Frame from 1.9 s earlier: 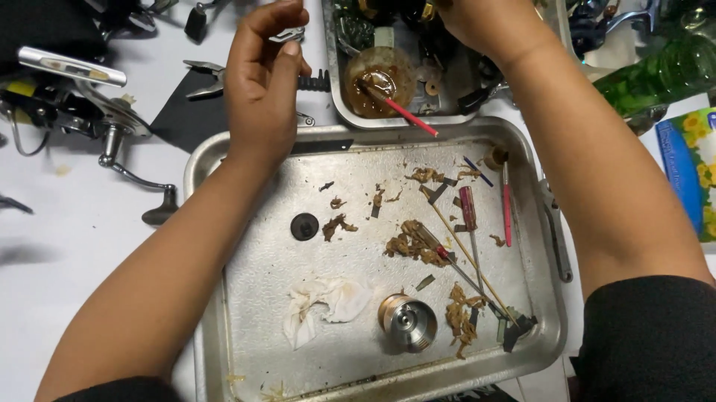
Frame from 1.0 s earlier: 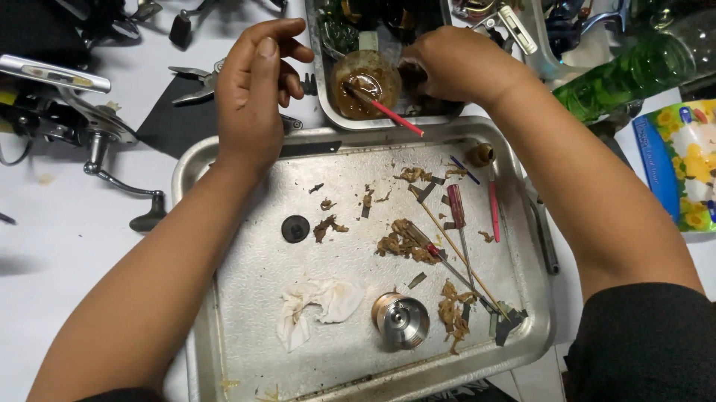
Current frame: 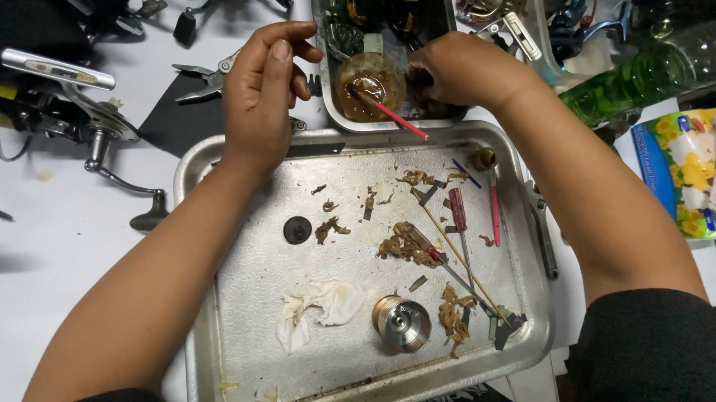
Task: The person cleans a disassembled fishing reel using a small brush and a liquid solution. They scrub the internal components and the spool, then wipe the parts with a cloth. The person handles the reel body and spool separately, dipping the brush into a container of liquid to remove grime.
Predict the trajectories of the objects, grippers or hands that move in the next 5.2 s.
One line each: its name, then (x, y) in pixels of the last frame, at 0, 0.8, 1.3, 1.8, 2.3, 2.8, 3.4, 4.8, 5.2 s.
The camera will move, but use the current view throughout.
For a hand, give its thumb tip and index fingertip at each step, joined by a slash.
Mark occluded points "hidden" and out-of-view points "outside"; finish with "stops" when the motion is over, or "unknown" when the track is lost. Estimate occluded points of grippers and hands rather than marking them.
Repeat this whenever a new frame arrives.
silver and gold reel spool: (402, 324) (402, 324) (402, 324) (402, 324) (402, 324) (404, 261) (392, 194) (376, 203) (377, 206)
small stack of drag washers: hidden (443, 36) (485, 85) (454, 226) (461, 226) (467, 205) (459, 182) (442, 204) (439, 211)
left hand: (282, 46)/(311, 31) (286, 47)/(314, 34) (300, 52)/(324, 30) (350, 137)/(360, 143) (411, 378)/(453, 299) (412, 291)/(416, 238) (384, 212)/(390, 163) (379, 241)/(390, 186) (383, 241)/(392, 188)
right hand: (437, 92)/(421, 76) (436, 32)/(434, 24) (496, 81)/(475, 63) (459, 218)/(440, 217) (467, 230)/(445, 201) (474, 214)/(457, 185) (468, 186)/(455, 162) (452, 207)/(442, 191) (445, 214)/(440, 201)

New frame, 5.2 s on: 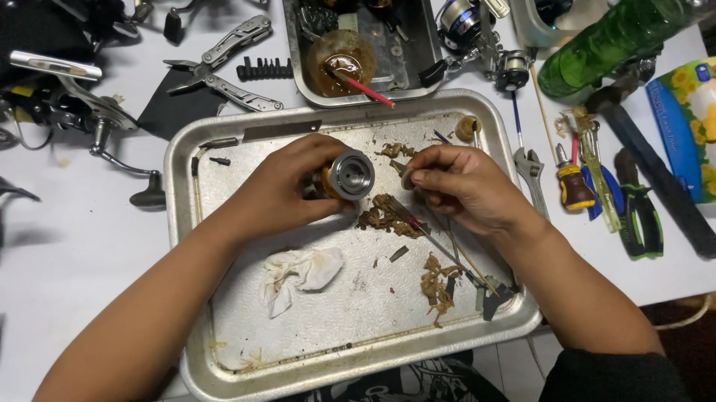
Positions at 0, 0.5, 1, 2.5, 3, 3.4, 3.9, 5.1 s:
right hand: (415, 181)/(411, 169) (406, 185)/(402, 167) (401, 181)/(400, 166) (358, 193)/(334, 177) (354, 189)/(336, 178) (365, 174)/(347, 157) (364, 190)/(342, 166) (385, 175)/(381, 172)

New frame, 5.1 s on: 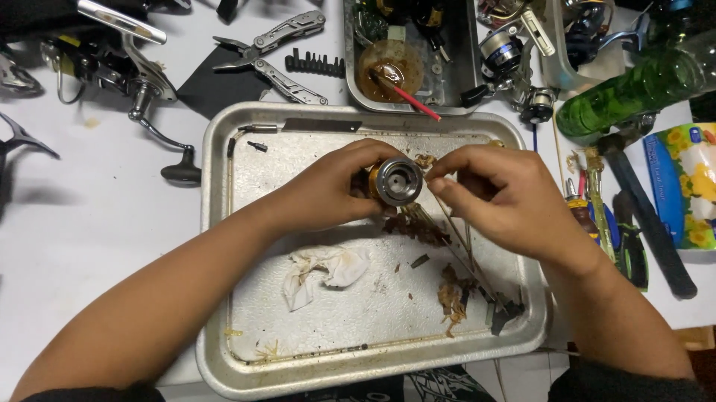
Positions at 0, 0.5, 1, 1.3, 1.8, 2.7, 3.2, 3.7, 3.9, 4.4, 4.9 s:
silver and gold reel spool: (395, 181) (388, 168) (393, 177) (400, 192) (397, 181) (397, 180) (395, 173) (378, 152) (377, 150) (387, 160) (386, 168)
small stack of drag washers: hidden (472, 165) (454, 173) (439, 162) (422, 161) (412, 150) (411, 143) (438, 140) (451, 138) (487, 133) hidden
left hand: (386, 211)/(407, 163) (389, 204)/(399, 151) (386, 216)/(408, 161) (397, 219)/(420, 167) (388, 213)/(408, 160) (391, 211)/(408, 156) (392, 209)/(407, 157) (381, 194)/(388, 135) (380, 190)/(387, 133) (387, 194)/(398, 139) (387, 194)/(402, 145)
right hand: (439, 183)/(432, 179) (482, 168)/(465, 121) (459, 170)/(443, 132) (452, 164)/(434, 138) (433, 166)/(425, 128) (421, 153)/(415, 119) (416, 147)/(412, 118) (494, 167)/(459, 160) (506, 162)/(470, 147) (496, 131)/(488, 126) (402, 160)/(399, 148)

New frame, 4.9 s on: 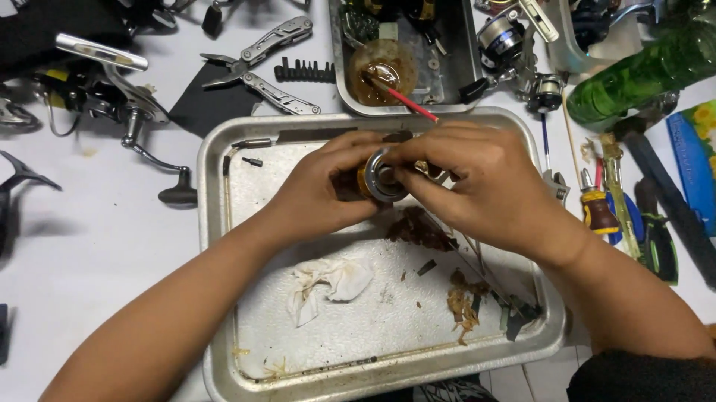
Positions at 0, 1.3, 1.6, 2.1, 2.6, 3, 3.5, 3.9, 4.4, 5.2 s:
silver and gold reel spool: (380, 176) (391, 184) (391, 188) (383, 174) (380, 171) (385, 181) (390, 192) (386, 189) (385, 189) (379, 161)
small stack of drag washers: hidden hidden (406, 152) (424, 134) (423, 142) (422, 145) (421, 149) (398, 190) hidden hidden
left hand: (384, 204)/(396, 152) (386, 212)/(407, 158) (383, 218)/(406, 161) (380, 209)/(395, 149) (377, 205)/(387, 145) (386, 215)/(398, 154) (385, 221)/(406, 167) (381, 214)/(403, 162) (381, 211)/(404, 161) (383, 200)/(384, 137)
right hand: (392, 172)/(389, 160) (438, 151)/(431, 129) (415, 159)/(405, 143) (433, 135)/(426, 127) (437, 144)/(440, 131) (462, 124)/(443, 121) (427, 152)/(431, 149) (403, 186)/(405, 185) (400, 180)/(401, 181) (520, 127)/(498, 101)

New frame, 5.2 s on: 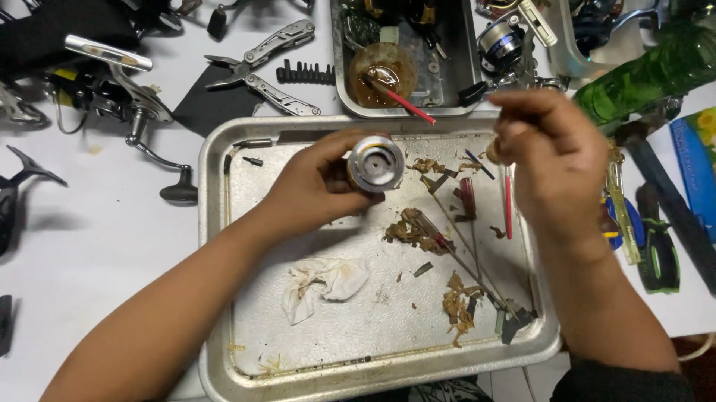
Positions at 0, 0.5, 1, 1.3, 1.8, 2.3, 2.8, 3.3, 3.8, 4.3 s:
silver and gold reel spool: (375, 164) (342, 124) (262, 98) (235, 122) (286, 131) (269, 138) (261, 140) (227, 138) (237, 142) (238, 144)
left hand: (378, 203)/(381, 140) (359, 167)/(345, 103) (291, 147)/(275, 94) (223, 140)/(243, 102) (278, 132)/(297, 100) (261, 149)/(275, 106) (276, 149)/(261, 100) (218, 151)/(231, 105) (230, 156)/(244, 114) (229, 159)/(239, 112)
right hand: (514, 132)/(493, 106) (542, 152)/(556, 130) (511, 167)/(520, 153) (515, 166)/(517, 155) (516, 174)/(513, 163) (498, 195)/(486, 185) (502, 194)/(489, 186) (519, 185)/(515, 175) (535, 180)/(530, 174) (532, 176)/(529, 167)

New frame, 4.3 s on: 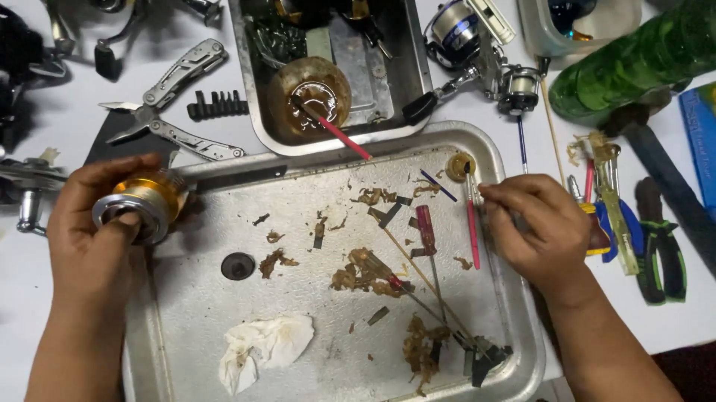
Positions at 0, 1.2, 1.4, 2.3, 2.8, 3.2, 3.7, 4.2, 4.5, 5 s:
silver and gold reel spool: (140, 208) (132, 196) (135, 189) (127, 191) (76, 191) (121, 211) (6, 212) outside outside outside
small stack of drag washers: hidden hidden (488, 192) (484, 183) (484, 180) (489, 172) (487, 174) (488, 174) (486, 170) (472, 182)
left hand: (131, 227)/(134, 171) (129, 208)/(124, 160) (132, 201)/(124, 150) (122, 205)/(127, 158) (59, 200)/(76, 161) (172, 250)/(113, 167) (82, 236)/(6, 184) (32, 220)/outside (33, 217)/outside outside
right hand: (490, 197)/(486, 188) (488, 191)/(474, 187) (487, 190)/(480, 183) (488, 182)/(483, 179) (487, 179)/(484, 172) (490, 174)/(494, 156) (486, 172)/(487, 159) (490, 170)/(488, 158) (486, 172)/(490, 161) (471, 191)/(472, 171)

